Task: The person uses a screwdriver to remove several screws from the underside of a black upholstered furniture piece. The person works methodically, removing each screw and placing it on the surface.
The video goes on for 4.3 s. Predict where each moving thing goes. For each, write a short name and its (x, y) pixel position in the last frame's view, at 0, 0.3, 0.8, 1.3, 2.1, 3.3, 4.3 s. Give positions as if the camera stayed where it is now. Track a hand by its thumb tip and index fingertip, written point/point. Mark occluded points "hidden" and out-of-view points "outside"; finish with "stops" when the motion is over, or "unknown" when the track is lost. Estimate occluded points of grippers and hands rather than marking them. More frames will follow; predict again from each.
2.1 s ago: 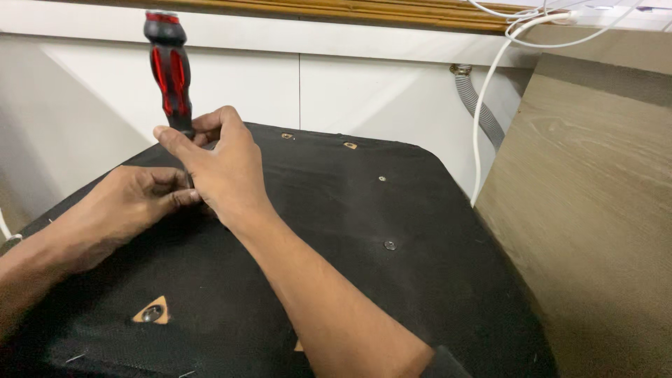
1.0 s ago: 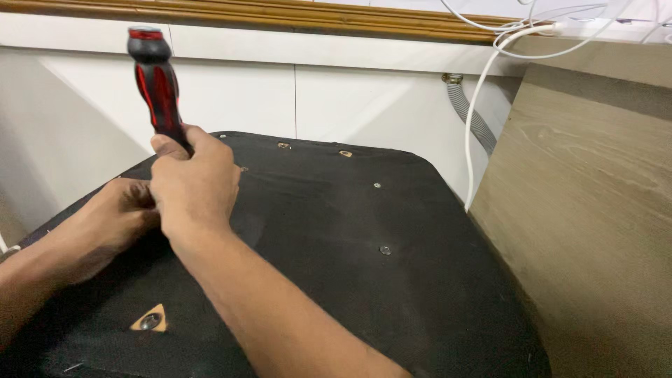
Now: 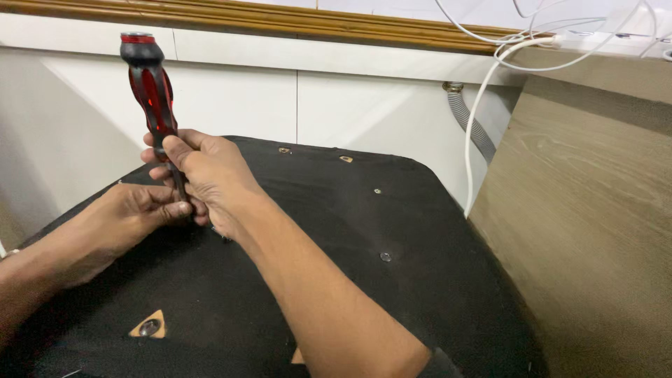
red and black screwdriver: (156, 108) (166, 106) (192, 79) (318, 121) (333, 167) (336, 109) (311, 114)
black upholstered seat: (295, 258) (295, 258) (295, 258) (231, 254) (175, 258) (204, 250) (204, 250)
small metal screw: hidden hidden (214, 229) (212, 210) hidden hidden hidden
left hand: (191, 200)/(197, 218) (186, 205)/(197, 216) (215, 236)/(214, 230) (206, 216)/(207, 215) (222, 200)/(234, 204) (286, 189)/(300, 212) (302, 222)/(312, 239)
right hand: (166, 139)/(147, 146) (171, 136)/(154, 136) (195, 104)/(166, 103) (327, 139)/(331, 155) (340, 182)/(351, 186) (336, 119)/(314, 158) (322, 105)/(295, 153)

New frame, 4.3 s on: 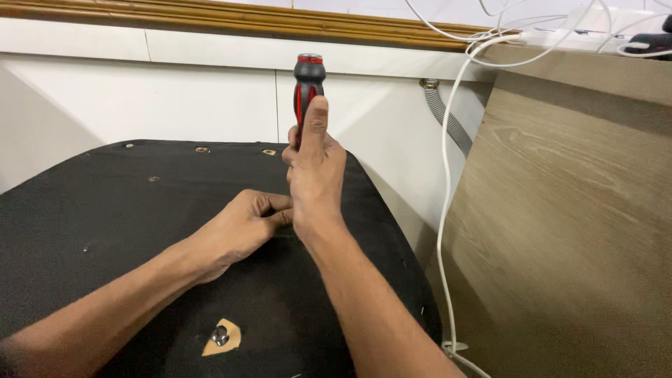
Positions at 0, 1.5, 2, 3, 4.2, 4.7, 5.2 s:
left hand: (297, 216)/(306, 231) (310, 222)/(307, 227) (306, 226)/(305, 232) (307, 223)/(310, 227) stops
right hand: (320, 102)/(291, 149) (322, 118)/(297, 129) (306, 125)/(303, 128) (313, 126)/(299, 136) (304, 135)/(286, 140) (301, 138)/(300, 141) (315, 133)/(290, 143)

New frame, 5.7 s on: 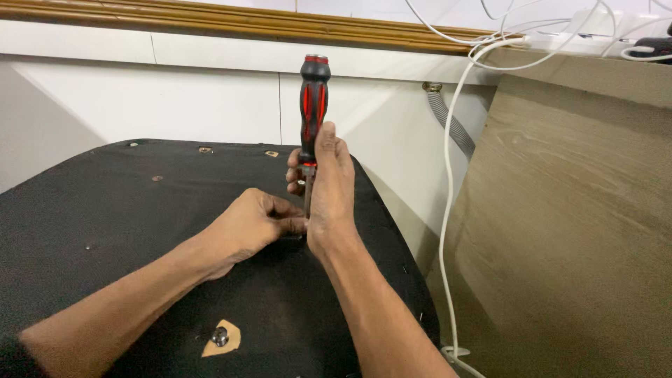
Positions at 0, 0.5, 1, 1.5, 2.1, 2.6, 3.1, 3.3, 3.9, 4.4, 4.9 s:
red and black screwdriver: (312, 114) (312, 114) (322, 114) (302, 110) (304, 109) (290, 110) (297, 111) (290, 111) (321, 111) (306, 108) (307, 109)
left hand: (312, 224)/(311, 226) (310, 221)/(303, 230) (310, 226)/(299, 233) (307, 226)/(298, 232) (307, 225)/(300, 231) (303, 224)/(295, 236) (301, 228)/(297, 229) (301, 229)/(295, 230) (308, 222)/(304, 227) stops
right hand: (325, 131)/(303, 148) (308, 134)/(296, 144) (310, 134)/(303, 146) (313, 134)/(295, 145) (314, 131)/(291, 140) (291, 136)/(289, 141) (297, 140)/(291, 144) (292, 138)/(289, 142) (316, 132)/(305, 140) (321, 131)/(297, 138) (302, 133)/(299, 135)

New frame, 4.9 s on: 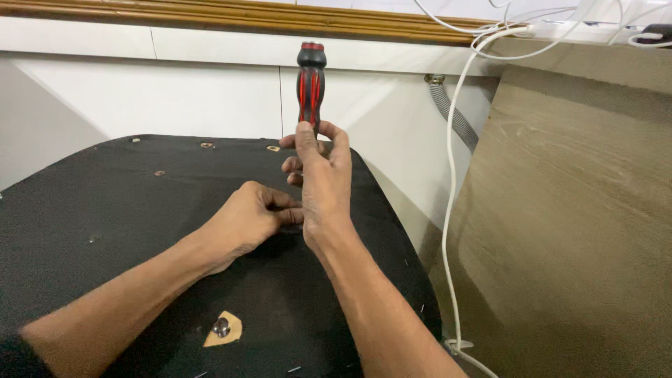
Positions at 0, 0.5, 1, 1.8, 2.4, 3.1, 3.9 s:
red and black screwdriver: (310, 103) (305, 102) (304, 104) (286, 103) (295, 104) (297, 101) (285, 101)
left hand: (305, 215)/(304, 219) (304, 217)/(307, 224) (308, 218)/(300, 227) (305, 221)/(297, 235) (302, 227)/(297, 234) (304, 224)/(300, 230) (304, 218)/(303, 224)
right hand: (304, 127)/(301, 129) (308, 130)/(290, 138) (299, 130)/(300, 132) (305, 132)/(281, 138) (286, 135)/(283, 133) (302, 127)/(285, 135) (291, 131)/(290, 136)

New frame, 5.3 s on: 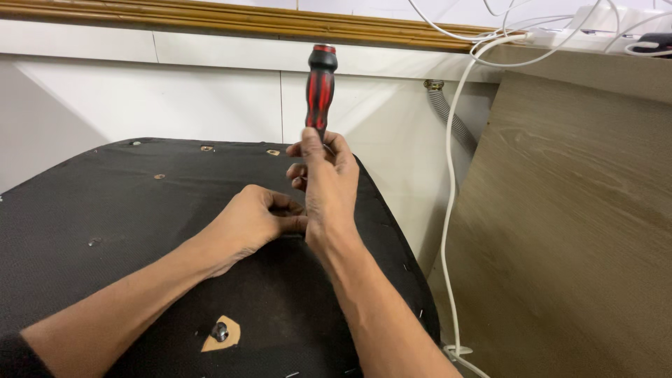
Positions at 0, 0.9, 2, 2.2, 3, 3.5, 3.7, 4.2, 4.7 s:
red and black screwdriver: (318, 105) (302, 102) (297, 103) (308, 102) (305, 102) (300, 101) (306, 99) (292, 99) (301, 102)
right hand: (308, 128)/(301, 140) (300, 135)/(301, 139) (297, 132)/(298, 136) (318, 131)/(294, 138) (305, 130)/(300, 135) (312, 130)/(293, 136) (305, 130)/(300, 133) (303, 127)/(288, 136) (305, 130)/(296, 137)

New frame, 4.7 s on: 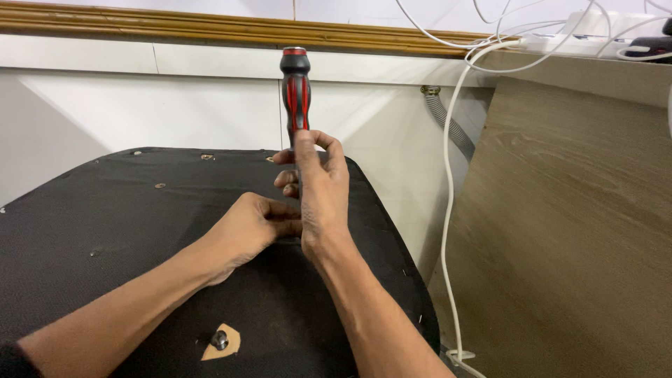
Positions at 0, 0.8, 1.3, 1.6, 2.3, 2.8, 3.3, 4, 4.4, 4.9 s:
red and black screwdriver: (297, 110) (301, 110) (303, 110) (301, 107) (298, 109) (295, 108) (303, 107) (300, 106) (312, 108) (305, 106)
right hand: (301, 137)/(293, 144) (308, 136)/(288, 144) (305, 136)/(297, 144) (310, 134)/(292, 144) (294, 139)/(293, 143) (301, 135)/(288, 145) (314, 132)/(295, 142) (304, 135)/(289, 142) (315, 135)/(299, 144) (303, 139)/(295, 143)

